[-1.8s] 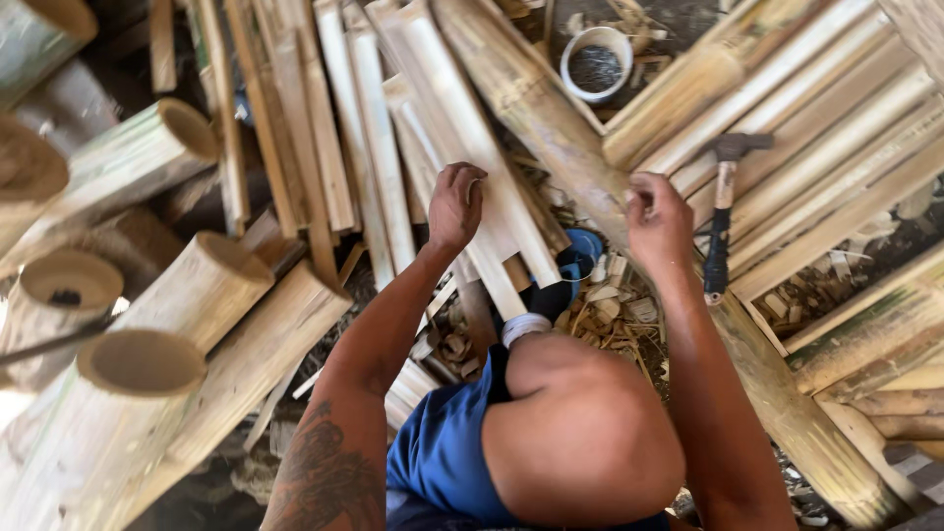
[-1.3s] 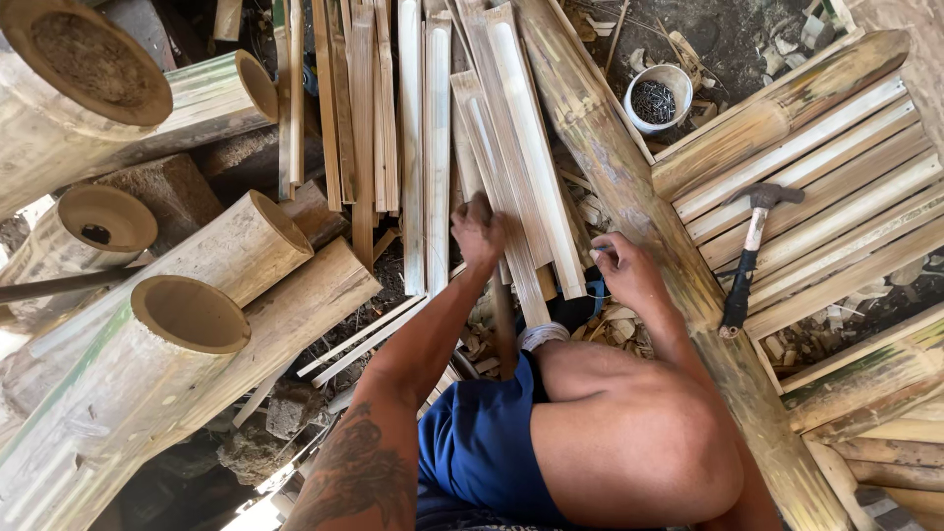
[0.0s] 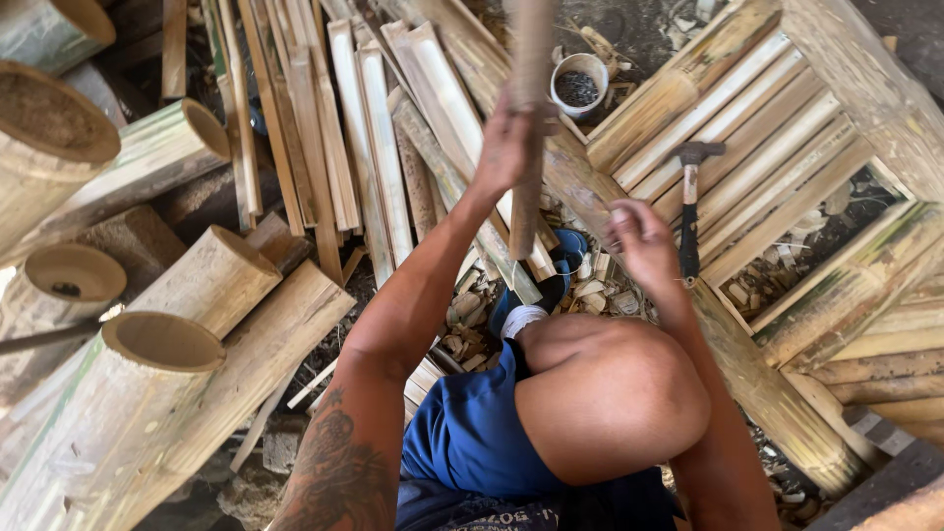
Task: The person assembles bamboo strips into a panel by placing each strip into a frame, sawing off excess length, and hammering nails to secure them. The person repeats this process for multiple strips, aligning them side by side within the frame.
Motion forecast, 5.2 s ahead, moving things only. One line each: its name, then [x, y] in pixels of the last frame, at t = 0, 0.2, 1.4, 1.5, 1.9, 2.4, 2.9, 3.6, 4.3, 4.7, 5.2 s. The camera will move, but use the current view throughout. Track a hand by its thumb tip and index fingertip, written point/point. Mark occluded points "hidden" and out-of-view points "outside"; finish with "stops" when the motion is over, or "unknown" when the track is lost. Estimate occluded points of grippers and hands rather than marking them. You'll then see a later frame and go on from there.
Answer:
blue-handled saw: [673, 479] [673, 479] [673, 479] [673, 479] [673, 479] [673, 479] [673, 479] [674, 509] [800, 499] [803, 499] outside
pale bamboo strip: [528, 111] [668, 108] [657, 196] [657, 196] [659, 196] [659, 204] [698, 198] [726, 378] [721, 397] [751, 431] [706, 491]
left hand: [532, 111]/[527, 75] [631, 132]/[671, 92] [624, 204]/[640, 237] [618, 208]/[644, 236] [589, 232]/[633, 245] [593, 241]/[634, 251] [625, 264]/[670, 262] [738, 476]/[764, 452] [749, 485]/[771, 453] [737, 450]/[790, 441] [678, 479]/[691, 463]
right hand: [623, 214]/[614, 206] [757, 213]/[721, 201] [601, 254]/[621, 252] [601, 252]/[609, 257] [598, 253]/[601, 265] [615, 265]/[608, 267] [643, 286]/[640, 285] [612, 485]/[621, 504] [706, 504]/[734, 521] [705, 504]/[716, 517] outside

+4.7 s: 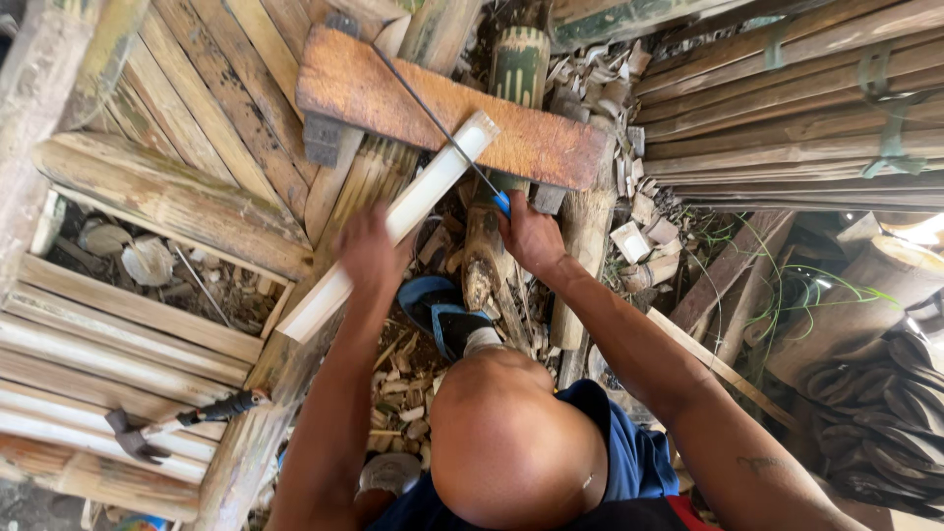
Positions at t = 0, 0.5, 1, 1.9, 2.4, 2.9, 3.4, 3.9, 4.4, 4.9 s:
blue-handled saw: [450, 137] [500, 125] [527, 90] [519, 129] [496, 162] [460, 260] stops
pale bamboo strip: [391, 226] [489, 227] [504, 142] [487, 223] [301, 216] [95, 390] [108, 374] [104, 379] [90, 410] [169, 357]
left hand: [421, 225]/[383, 188] [481, 265]/[466, 244] [469, 269]/[468, 237] [468, 268]/[467, 241] [324, 260]/[305, 243] [167, 377]/[117, 373] [190, 383]/[144, 362] [185, 385]/[136, 363] [59, 359]/[59, 356] [200, 315]/[206, 309]
right hand: [502, 219]/[512, 201] [530, 184]/[544, 165] [541, 177]/[558, 157] [541, 197]/[561, 188] [443, 221]/[441, 197] [211, 386]/[207, 369] [218, 365]/[204, 341] [213, 369]/[198, 348] [220, 371]/[217, 370] [199, 403]/[196, 387]

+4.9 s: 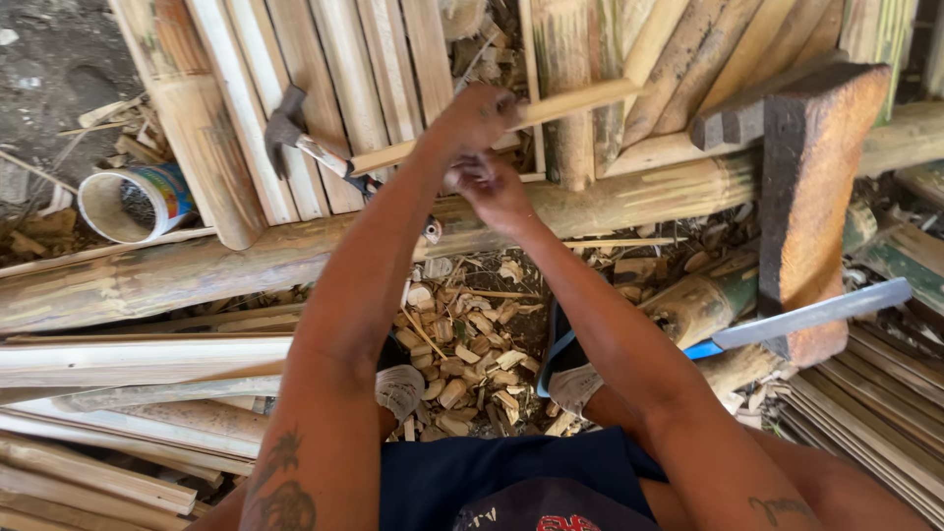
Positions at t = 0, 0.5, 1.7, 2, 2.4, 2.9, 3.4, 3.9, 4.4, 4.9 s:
claw hammer: [342, 168] [342, 168] [342, 168] [362, 139] [359, 128] [393, 133] [531, 208] [494, 227] [513, 229] [500, 208]
pale bamboo strip: [494, 125] [449, 87] [434, 53] [434, 53] [434, 53] [434, 53] [415, 92] [418, 87] [415, 99] [415, 98]
left hand: [528, 115]/[522, 112] [443, 111]/[415, 39] [382, 131]/[371, 76] [153, 140]/[143, 127] [165, 167]/[171, 167] [145, 139]/[137, 138] [443, 182]/[446, 174] [452, 189]/[453, 179] [436, 176]/[452, 161] [433, 174]/[449, 149]
right hand: [452, 180]/[455, 162] [456, 167]/[470, 160] [459, 152]/[484, 117] [365, 181]/[380, 148] [362, 171]/[373, 156] [398, 174]/[403, 154] [527, 250]/[538, 237] [500, 259]/[512, 254] [505, 261]/[514, 251] [503, 248]/[515, 245]

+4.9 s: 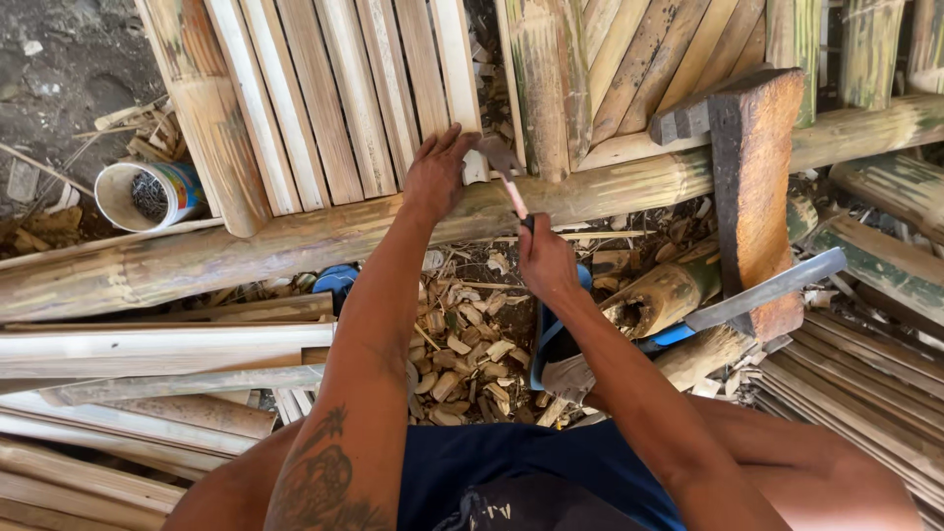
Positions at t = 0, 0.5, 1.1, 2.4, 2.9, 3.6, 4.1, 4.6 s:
claw hammer: [516, 199] [530, 220] [357, 122] [441, 103] outside outside outside outside
pale bamboo strip: [459, 81] [463, 78] [445, 14] [445, 14] [486, 37] [473, 24] [476, 26] [473, 43]
left hand: [458, 162]/[473, 139] [455, 164]/[480, 135] [268, 107]/[266, 97] [372, 15]/[368, 3] outside [507, 16]/outside [508, 52]/outside [499, 61]/[453, 4]
right hand: [523, 232]/[533, 231] [525, 232]/[533, 223] [364, 152]/[378, 154] [437, 136]/[437, 144] [538, 29]/[542, 22] [522, 2]/[520, 11] [523, 9]/[520, 27] outside

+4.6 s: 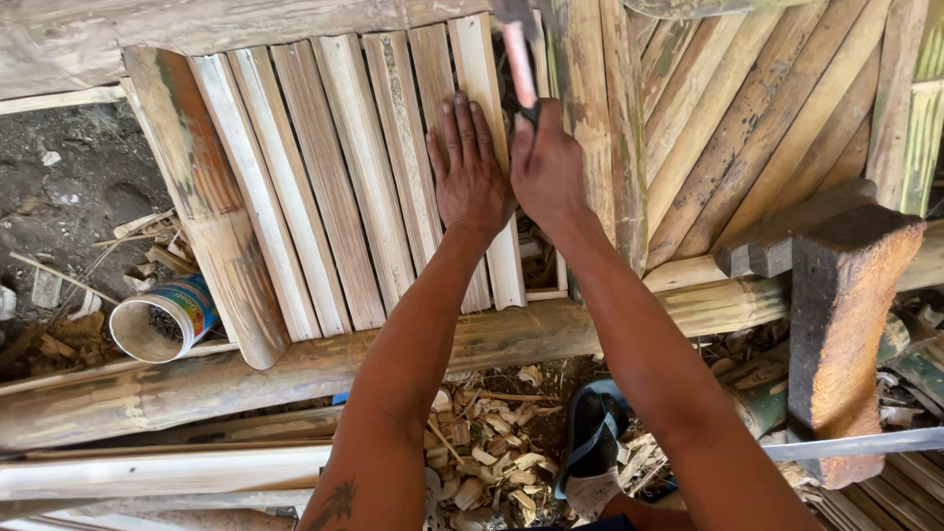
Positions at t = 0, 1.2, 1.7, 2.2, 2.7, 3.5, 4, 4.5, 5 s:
claw hammer: [524, 81] [499, 112] [469, 247] stops
pale bamboo strip: [490, 155] [656, 270] stops
pale bamboo strip: hidden hidden hidden [267, 393] [285, 407] [270, 390] [329, 323] [507, 335] [551, 300]
bunch of split bamboo strips: [170, 473] [170, 473] [170, 473] [170, 473] [170, 473] [294, 437] outside stops
left hand: [515, 162]/[468, 101] [447, 151]/[443, 129] [314, 289]/[307, 271] [318, 405]/[304, 400] [360, 390]/[330, 381] [353, 404]/[312, 422] [462, 354]/[397, 343] [592, 334]/[634, 269] [593, 338]/[633, 293]
right hand: [523, 113]/[534, 101] [497, 170]/[507, 145] [446, 226]/[437, 208] [435, 310]/[420, 299] [431, 380]/[415, 352] [423, 388]/[396, 352] [526, 350]/[506, 297] [684, 271]/[694, 236] [677, 337]/[683, 324]

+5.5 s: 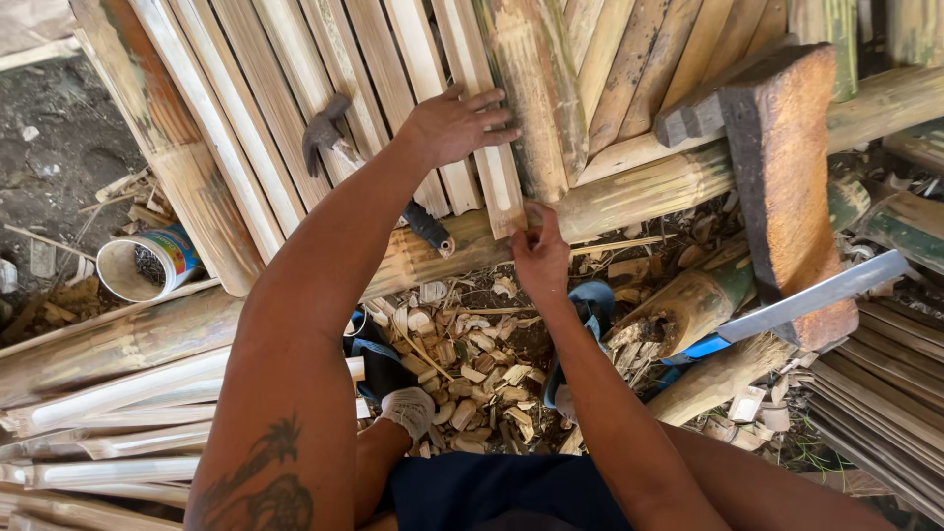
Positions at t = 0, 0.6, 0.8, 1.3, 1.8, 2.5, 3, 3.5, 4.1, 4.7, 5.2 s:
blue-handled saw: [782, 311] [782, 311] [782, 311] [782, 311] [782, 311] [869, 308] [906, 285] [906, 225] outside outside outside
pale bamboo strip: [481, 103] [495, 119] [495, 116] [491, 95] [498, 83] [644, 174] [703, 210] [704, 221] [757, 246] [735, 303] [861, 261]
left hand: [463, 143]/[518, 136] [471, 171]/[524, 146] [482, 194]/[529, 159] [487, 199]/[529, 158] [495, 197]/[533, 154] [739, 214]/[735, 160] [794, 245]/[784, 191] [796, 249]/[790, 196] [679, 279]/[683, 246] [701, 323]/[696, 301] [737, 309]/[714, 308]
right hand: [517, 232]/[531, 203] [517, 218]/[527, 210] [518, 215]/[529, 210] [517, 214]/[528, 212] [523, 215]/[524, 202] [791, 278]/[804, 287] [780, 331]/[793, 330] [789, 296]/[822, 285] [823, 295]/[832, 290] [853, 309]/[882, 312] [904, 311]/[926, 318]

